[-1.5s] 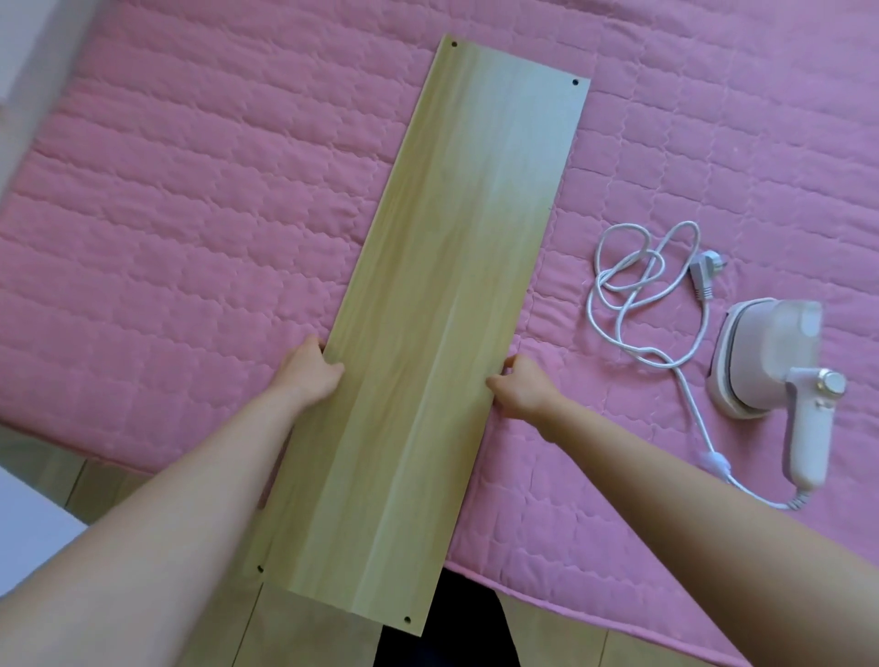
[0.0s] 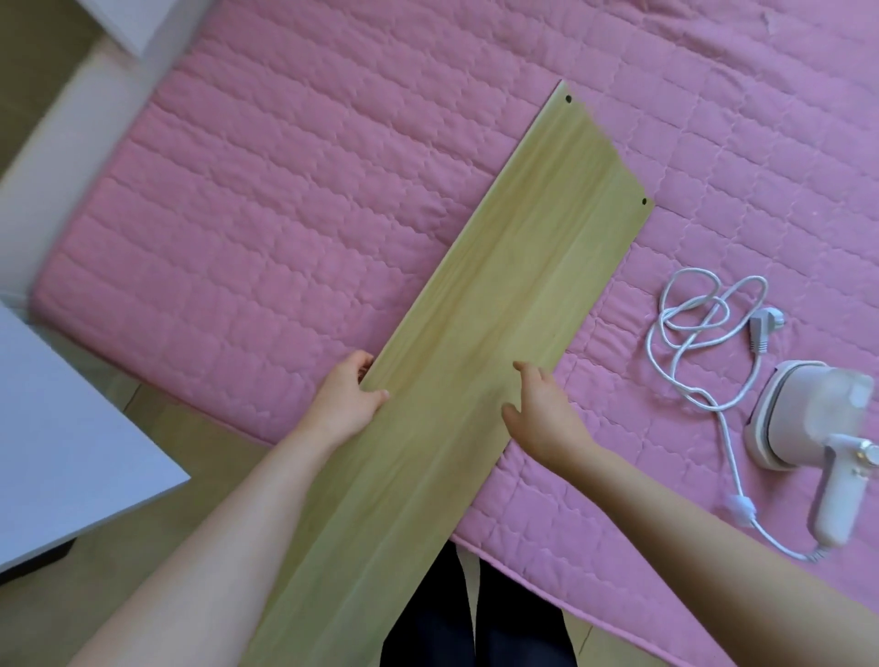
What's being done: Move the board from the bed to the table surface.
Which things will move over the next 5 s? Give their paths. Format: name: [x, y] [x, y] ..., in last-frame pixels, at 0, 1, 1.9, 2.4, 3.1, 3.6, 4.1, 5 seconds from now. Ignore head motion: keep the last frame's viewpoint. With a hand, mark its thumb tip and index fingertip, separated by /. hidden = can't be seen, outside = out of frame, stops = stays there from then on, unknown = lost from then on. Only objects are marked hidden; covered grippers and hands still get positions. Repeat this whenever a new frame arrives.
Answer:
long wooden board: [446, 378] [513, 475] outside hidden hidden hidden hidden hidden
left hand: [386, 396]/[382, 373] [489, 554]/[482, 539] outside unknown
right hand: [514, 406]/[517, 370] [596, 388]/[543, 406] outside unknown

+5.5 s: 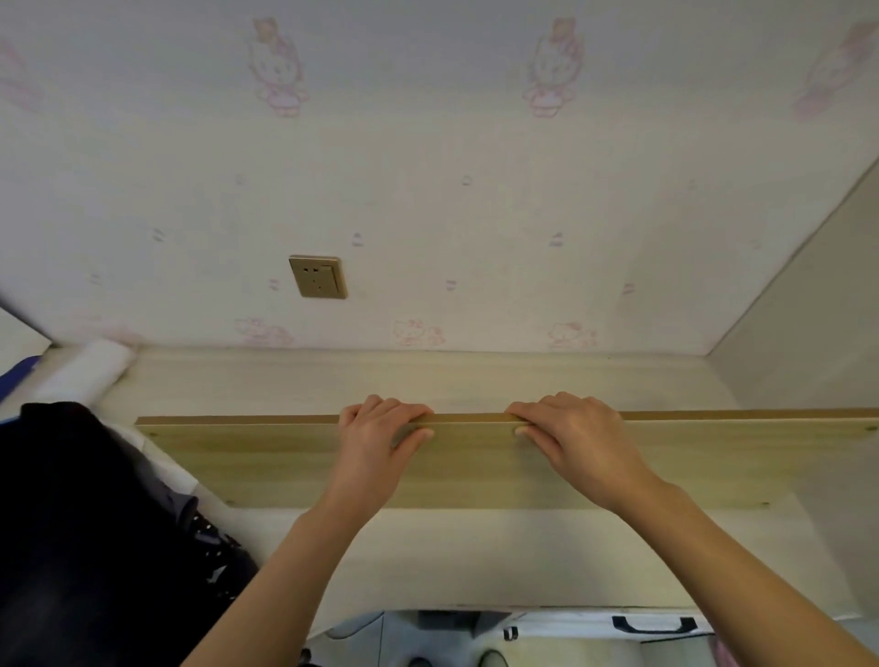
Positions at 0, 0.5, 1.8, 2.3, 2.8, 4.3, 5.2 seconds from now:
long wooden board: [488, 462] [495, 473] [474, 456] [462, 468] [461, 471] [456, 461] [456, 461]
left hand: [431, 425]/[431, 413] [445, 432]/[448, 419] [402, 469]/[387, 431] [398, 476]/[384, 446] [395, 478]/[382, 448] [382, 462]/[370, 432] [452, 541]/[455, 518]
right hand: [521, 426]/[509, 415] [528, 428]/[511, 416] [497, 424]/[494, 388] [485, 435]/[487, 403] [496, 415]/[491, 404] [510, 479]/[511, 453] [527, 553]/[541, 520]

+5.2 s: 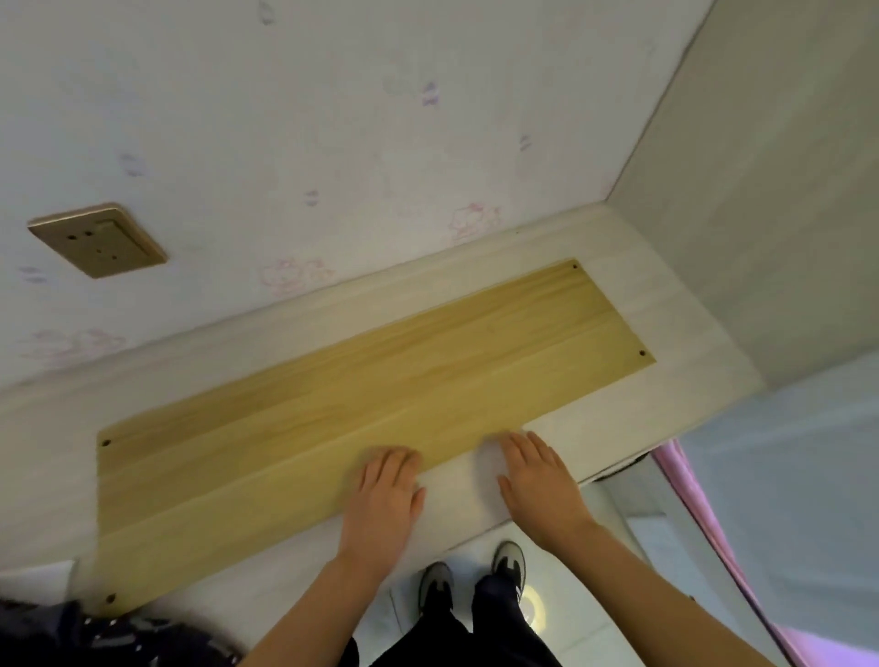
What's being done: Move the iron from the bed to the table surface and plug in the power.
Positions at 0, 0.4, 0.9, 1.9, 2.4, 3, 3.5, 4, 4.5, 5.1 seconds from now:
left hand: [422, 492]/[416, 467] [511, 522]/[511, 501] outside outside outside outside outside outside outside outside
right hand: [500, 471]/[503, 431] [589, 537]/[598, 496] outside outside outside outside outside outside outside outside

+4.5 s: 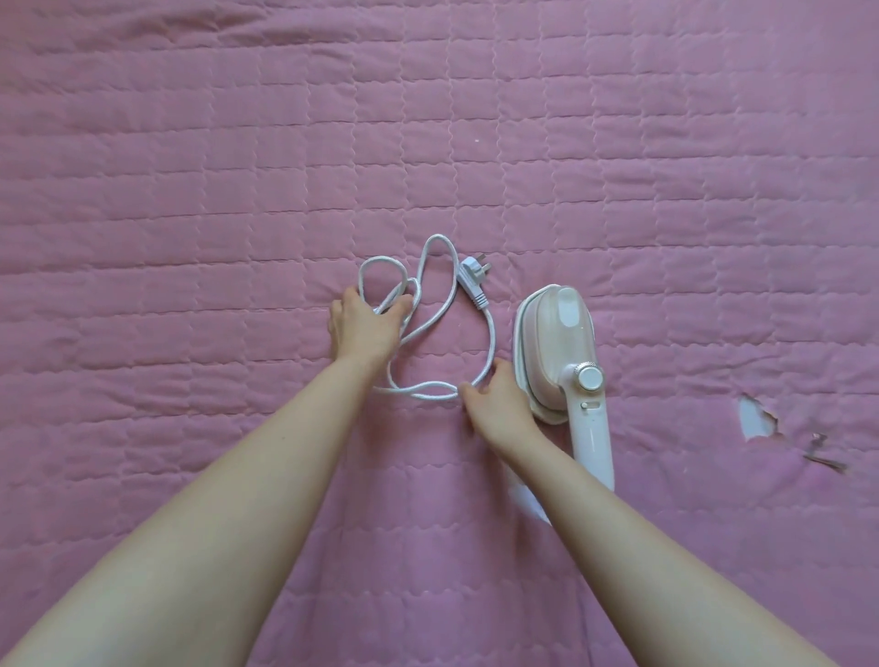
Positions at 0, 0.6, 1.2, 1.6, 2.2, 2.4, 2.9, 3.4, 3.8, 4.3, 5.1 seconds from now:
white handheld iron: [575, 371] [575, 371] [575, 371] [575, 371] [575, 371] [571, 372] [596, 374] [626, 378] [642, 385] [647, 389] hidden
white iron resting base: [526, 360] [526, 360] [526, 360] [526, 360] [526, 360] [526, 360] [526, 360] [526, 360] [565, 349] [530, 381] outside
white power cord with plug: [423, 323] [441, 382] [425, 436] [420, 447] [457, 424] [477, 412] [506, 407] [530, 409] [542, 409] [495, 427] hidden
left hand: [410, 293]/[364, 295] [427, 401]/[409, 369] [429, 407]/[430, 410] [435, 421]/[424, 416] [475, 386]/[454, 388] [498, 385]/[477, 377] [517, 379]/[506, 378] [543, 383]/[524, 375] [571, 370]/[541, 372] [502, 402]/[488, 392] unknown
right hand: [459, 386]/[480, 371] [473, 434]/[481, 395] [450, 443]/[447, 407] [444, 473]/[432, 443] [575, 424]/[622, 384] [565, 405]/[580, 430] [591, 411]/[616, 446] [617, 421]/[648, 456] [635, 428]/[660, 460] [651, 452]/[682, 486] unknown

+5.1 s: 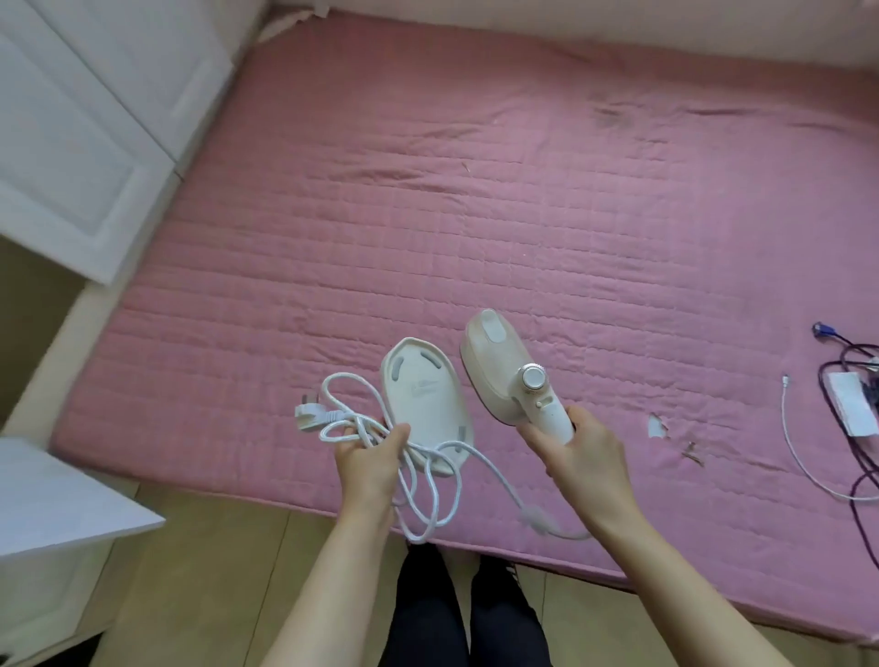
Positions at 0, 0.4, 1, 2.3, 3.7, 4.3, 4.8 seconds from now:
white handheld iron: [515, 377] [438, 423] outside outside outside outside outside
white iron resting base: [424, 402] [344, 523] outside outside outside outside outside
white power cord with plug: [398, 451] [339, 618] outside outside outside outside outside
left hand: [406, 430]/[396, 439] [334, 580]/[323, 599] outside outside outside outside outside
right hand: [523, 420]/[551, 445] [463, 473]/[497, 478] outside outside outside outside outside

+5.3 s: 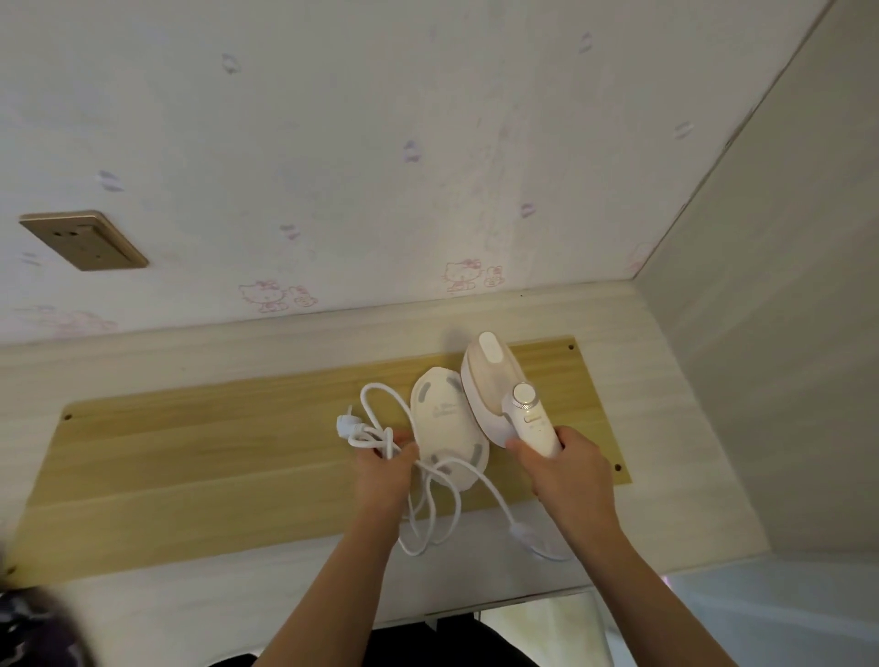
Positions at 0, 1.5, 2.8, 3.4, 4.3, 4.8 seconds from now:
white handheld iron: [508, 395] [393, 437] [219, 483] stops
white iron resting base: [449, 425] [345, 430] stops
white power cord with plug: [404, 462] [273, 468] [202, 461] [208, 451] [221, 435] [211, 446]
left hand: [411, 448]/[408, 440] [271, 442]/[266, 435] [119, 414]/[130, 423] [186, 448]/[165, 407] [197, 434]/[210, 406] [188, 440]/[211, 452]
right hand: [510, 440]/[530, 449] [455, 473]/[484, 445] [308, 455]/[337, 474] [264, 425]/[258, 427] [222, 315]/[193, 307] [233, 292]/[194, 280]

